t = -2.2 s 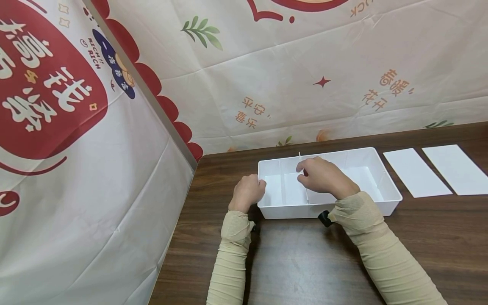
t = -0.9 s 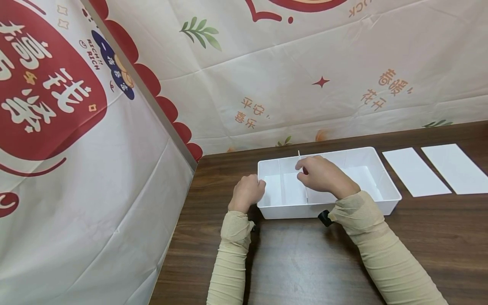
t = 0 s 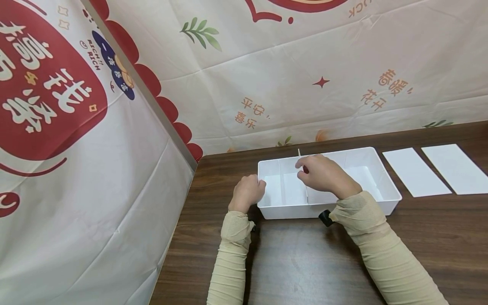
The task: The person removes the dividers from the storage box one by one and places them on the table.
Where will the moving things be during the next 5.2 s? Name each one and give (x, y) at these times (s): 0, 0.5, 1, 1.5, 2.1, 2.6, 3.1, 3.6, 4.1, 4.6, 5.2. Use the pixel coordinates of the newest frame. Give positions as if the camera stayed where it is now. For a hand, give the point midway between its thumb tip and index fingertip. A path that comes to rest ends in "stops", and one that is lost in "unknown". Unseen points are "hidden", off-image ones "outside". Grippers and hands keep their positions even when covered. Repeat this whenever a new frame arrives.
white plastic divider: (304, 177) (304, 176) (304, 175) (305, 175) (306, 174) (306, 174) (306, 173) (307, 174) (307, 173) (308, 172) (310, 168)

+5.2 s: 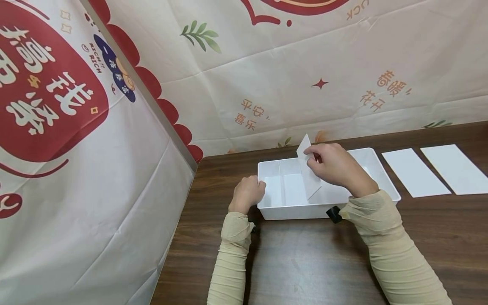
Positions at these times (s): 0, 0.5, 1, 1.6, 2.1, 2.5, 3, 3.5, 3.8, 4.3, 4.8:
white plastic divider: (309, 169) (310, 167) (317, 166) (340, 164) (370, 164) (398, 169) (415, 179) (431, 197) (440, 207) (449, 222) (452, 230)
right hand: (316, 156) (317, 155) (324, 153) (348, 151) (378, 152) (406, 157) (423, 167) (438, 183) (445, 194) (453, 208) (456, 216)

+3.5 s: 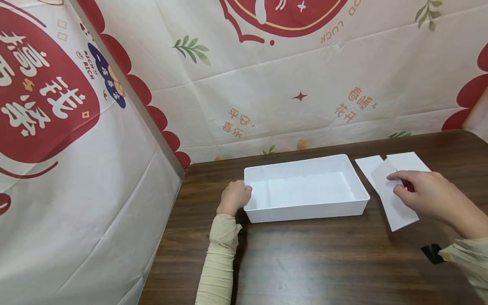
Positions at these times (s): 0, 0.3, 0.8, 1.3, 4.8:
white plastic divider: (394, 195) (402, 204) (409, 217) (413, 224) (398, 221)
right hand: (399, 183) (405, 192) (412, 205) (415, 212) (406, 200)

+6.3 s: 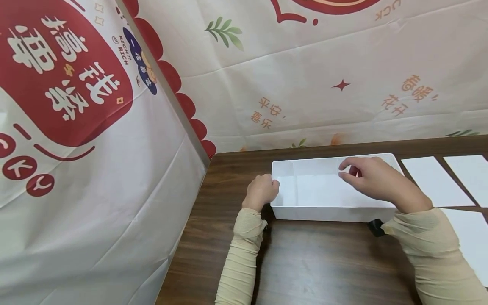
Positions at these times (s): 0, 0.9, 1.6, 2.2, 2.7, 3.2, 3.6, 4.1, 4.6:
right hand: (347, 174) (314, 178) (299, 183) (295, 190) (298, 190) stops

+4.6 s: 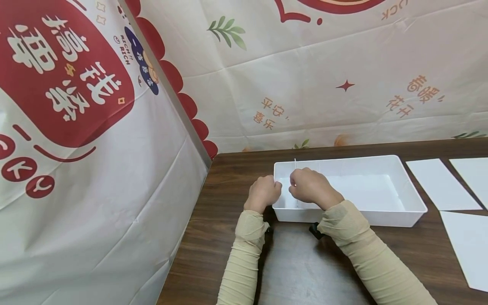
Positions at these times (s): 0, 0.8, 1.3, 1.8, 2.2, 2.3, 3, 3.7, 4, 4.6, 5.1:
white plastic divider: (296, 182) (296, 181) (296, 180) (296, 180) (296, 178) (296, 178) (297, 177) (299, 175) (305, 174) (324, 173) (341, 172)
right hand: (302, 189) (301, 185) (301, 183) (300, 181) (300, 179) (300, 179) (302, 176) (305, 173) (311, 170) (332, 169) (349, 168)

